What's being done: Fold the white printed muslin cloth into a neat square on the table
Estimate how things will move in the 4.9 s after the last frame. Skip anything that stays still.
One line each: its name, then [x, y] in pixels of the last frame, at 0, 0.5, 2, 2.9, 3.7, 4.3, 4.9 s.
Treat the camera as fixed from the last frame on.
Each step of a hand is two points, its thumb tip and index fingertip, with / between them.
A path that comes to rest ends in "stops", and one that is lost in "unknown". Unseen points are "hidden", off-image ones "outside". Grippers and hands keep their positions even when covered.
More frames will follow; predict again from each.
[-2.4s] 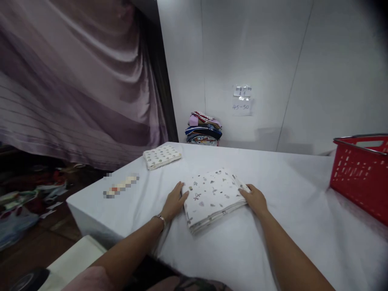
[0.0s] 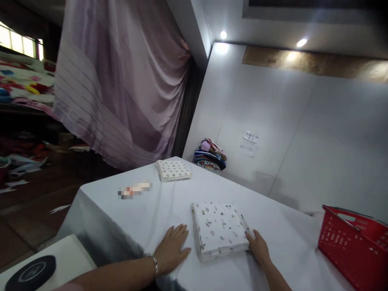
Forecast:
white printed muslin cloth: [219, 228] [218, 230] [221, 216] [222, 213] stops
left hand: [189, 250]/[190, 233] [188, 248]/[187, 233] [200, 207]/[198, 204] [205, 219]/[206, 216] [206, 219]/[208, 221] [213, 221]/[214, 222] [245, 247]/[244, 240]
right hand: [248, 232]/[249, 230] [248, 238]/[247, 236] [245, 234]/[247, 235] [249, 246]/[247, 236] [243, 246]/[238, 241] [252, 243]/[248, 237] [252, 246]/[248, 245]

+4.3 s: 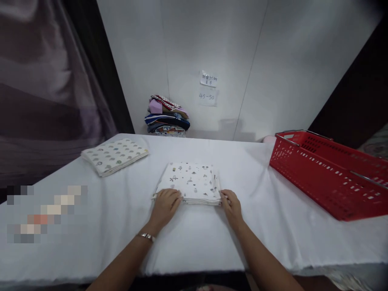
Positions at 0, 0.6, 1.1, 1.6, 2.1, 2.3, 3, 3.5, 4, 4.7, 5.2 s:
left hand: [181, 198]/[183, 196] [218, 201]/[216, 196] [218, 198]/[218, 196] [216, 196]/[217, 199] [217, 198]/[216, 199] [215, 196]/[215, 199] [217, 202]/[218, 200] [215, 198]/[215, 198] [216, 201]/[217, 199] [214, 196]/[213, 194] [214, 200]/[216, 196]
right hand: [223, 196]/[220, 192] [224, 196]/[221, 197] [225, 200]/[223, 202] [223, 202]/[221, 201] [225, 200]/[221, 200] [226, 200]/[226, 203] [221, 202]/[221, 204] [225, 198]/[224, 202] [221, 201]/[222, 205] [223, 199]/[222, 202] [221, 201]/[219, 203]

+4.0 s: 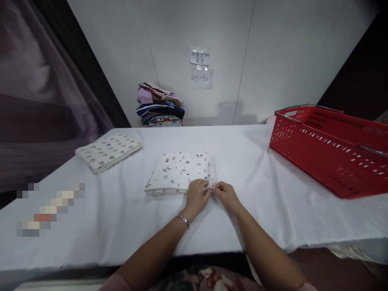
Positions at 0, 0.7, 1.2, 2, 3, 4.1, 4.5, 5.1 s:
left hand: [208, 189]/[209, 187] [206, 185]/[205, 183] [207, 188]/[209, 185] [208, 194]/[212, 190] [150, 194]/[150, 190] [170, 185]/[169, 175] [169, 184]/[169, 174] [158, 181]/[155, 180]
right hand: [214, 189]/[215, 192] [216, 186]/[216, 190] [214, 189]/[213, 191] [209, 184]/[206, 178] [199, 196]/[197, 181] [204, 196]/[199, 183] [200, 173]/[205, 163] [204, 163]/[203, 156]

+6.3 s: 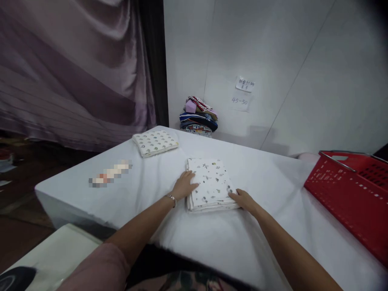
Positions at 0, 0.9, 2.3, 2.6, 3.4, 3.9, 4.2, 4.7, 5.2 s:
left hand: [197, 185]/[196, 176] [206, 206]/[207, 207] [205, 203]/[205, 208] [205, 204]/[205, 207] [206, 208]/[207, 205] [206, 202]/[204, 206] [205, 199]/[204, 205] [206, 203]/[204, 206] [207, 209]/[206, 208]
right hand: [230, 193]/[232, 196] [232, 205]/[227, 203] [234, 207]/[228, 203] [232, 209]/[227, 205] [232, 206]/[227, 204] [230, 210]/[227, 203] [229, 209]/[225, 202] [232, 206]/[227, 202] [230, 213]/[226, 205]

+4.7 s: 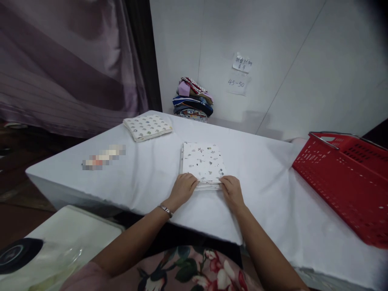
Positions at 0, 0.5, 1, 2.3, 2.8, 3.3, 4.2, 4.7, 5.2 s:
left hand: [198, 181]/[197, 185] [199, 186]/[199, 185] [198, 181]/[197, 185] [196, 186]/[198, 185] [193, 191]/[198, 185] [193, 187]/[198, 183] [187, 190]/[195, 182] [178, 190]/[189, 185] [182, 165]/[184, 164]
right hand: [223, 184]/[218, 180] [221, 189]/[217, 182] [221, 187]/[217, 181] [222, 186]/[218, 182] [221, 191]/[217, 182] [223, 187]/[218, 180] [222, 189]/[217, 182] [222, 196]/[212, 188] [206, 178]/[205, 170]

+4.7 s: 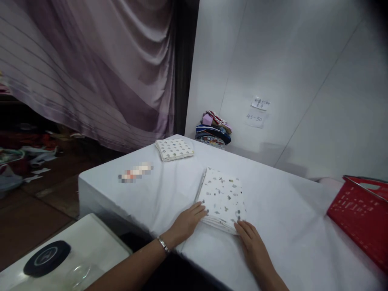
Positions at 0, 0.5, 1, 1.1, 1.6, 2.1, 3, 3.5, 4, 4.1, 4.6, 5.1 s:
white printed muslin cloth: [221, 199] [219, 199] [219, 201] [219, 201] [220, 201] [219, 199] [220, 198] [216, 199] [210, 201] [209, 201] [224, 198] [223, 197]
left hand: [198, 217]/[210, 213] [205, 190]/[205, 189] [210, 177]/[207, 178] [209, 176]/[207, 176] [210, 171]/[207, 174] [208, 171]/[206, 170] [206, 191]/[205, 184] [226, 239]/[236, 217] [207, 224]/[217, 213] [207, 222]/[217, 211] [202, 190]/[206, 176] [209, 171]/[203, 169]
right hand: [244, 235]/[234, 222] [228, 208]/[226, 199] [222, 207]/[222, 197] [222, 207]/[222, 198] unknown

